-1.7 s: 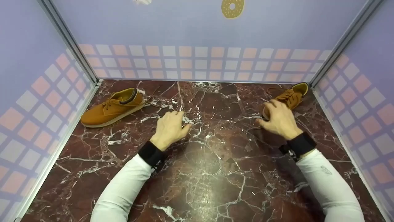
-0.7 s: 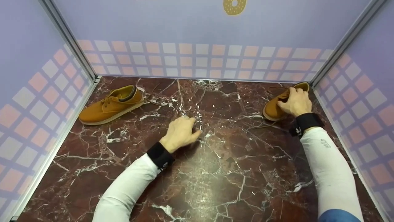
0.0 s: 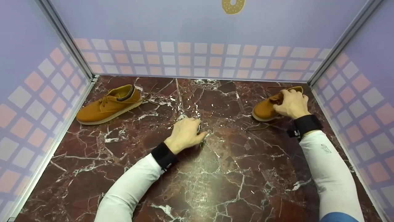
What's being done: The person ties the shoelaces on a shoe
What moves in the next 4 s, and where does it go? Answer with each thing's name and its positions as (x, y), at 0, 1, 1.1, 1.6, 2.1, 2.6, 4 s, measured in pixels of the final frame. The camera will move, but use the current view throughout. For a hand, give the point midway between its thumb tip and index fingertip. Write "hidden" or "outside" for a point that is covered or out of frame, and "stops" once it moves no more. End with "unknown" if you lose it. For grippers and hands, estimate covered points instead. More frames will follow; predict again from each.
tan lace-up shoe: (277, 105) (265, 104) (264, 104) (260, 109) (253, 115) (233, 125) (220, 133)
left hand: (200, 128) (204, 129) (205, 129) (210, 129) (221, 122) (229, 126) (216, 123)
right hand: (276, 97) (270, 102) (268, 103) (259, 108) (244, 115) (225, 126) (225, 129)

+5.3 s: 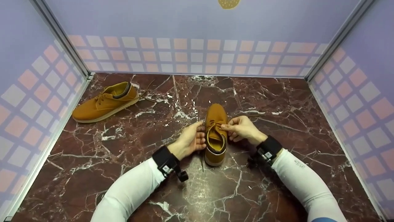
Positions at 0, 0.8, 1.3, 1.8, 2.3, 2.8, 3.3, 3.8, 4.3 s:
left hand: (202, 122) (203, 104) (215, 102) (221, 107) (221, 116) (222, 115) (221, 110) (222, 105) (220, 104)
right hand: (222, 127) (231, 106) (233, 98) (231, 98) (225, 94) (212, 93) (225, 110) (223, 119) (224, 115)

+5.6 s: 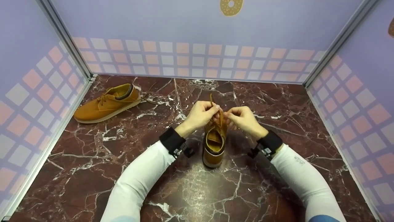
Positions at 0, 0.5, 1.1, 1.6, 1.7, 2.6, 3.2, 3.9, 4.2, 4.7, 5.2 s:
left hand: (218, 107) (220, 111) (220, 109) (220, 107) (217, 105) (193, 100) (191, 110) (205, 129) stops
right hand: (222, 115) (216, 124) (229, 107) (237, 96) (238, 95) (253, 94) (245, 115) (224, 130) (225, 131) stops

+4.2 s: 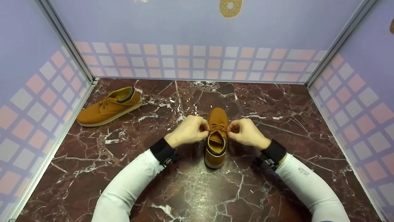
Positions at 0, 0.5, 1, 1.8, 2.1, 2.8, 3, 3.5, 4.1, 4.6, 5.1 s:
left hand: (206, 130) (202, 131) (205, 132) (212, 121) (214, 119) stops
right hand: (227, 132) (228, 133) (228, 134) (227, 136) (228, 136) (228, 137) (229, 135) (235, 118) (221, 87) (198, 92) (194, 103)

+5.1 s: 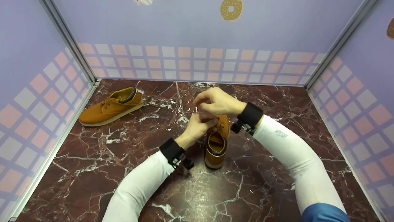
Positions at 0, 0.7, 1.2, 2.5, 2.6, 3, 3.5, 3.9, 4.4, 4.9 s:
left hand: (216, 119) (217, 118) (215, 117) (192, 116) (193, 114) (201, 109) (208, 109) (220, 122) (230, 133) (216, 117)
right hand: (195, 104) (215, 117) (215, 117) (216, 119) stops

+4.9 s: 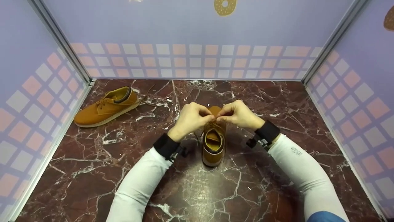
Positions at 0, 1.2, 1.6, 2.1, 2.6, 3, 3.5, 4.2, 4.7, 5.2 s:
left hand: (212, 115) (214, 118) (213, 117) (214, 118) (214, 118) (214, 119) (214, 120) (213, 124) (213, 123) (211, 121)
right hand: (214, 117) (216, 125) (220, 126) (216, 122) (214, 121) (213, 122) (214, 120) (214, 122) (215, 120) (216, 119)

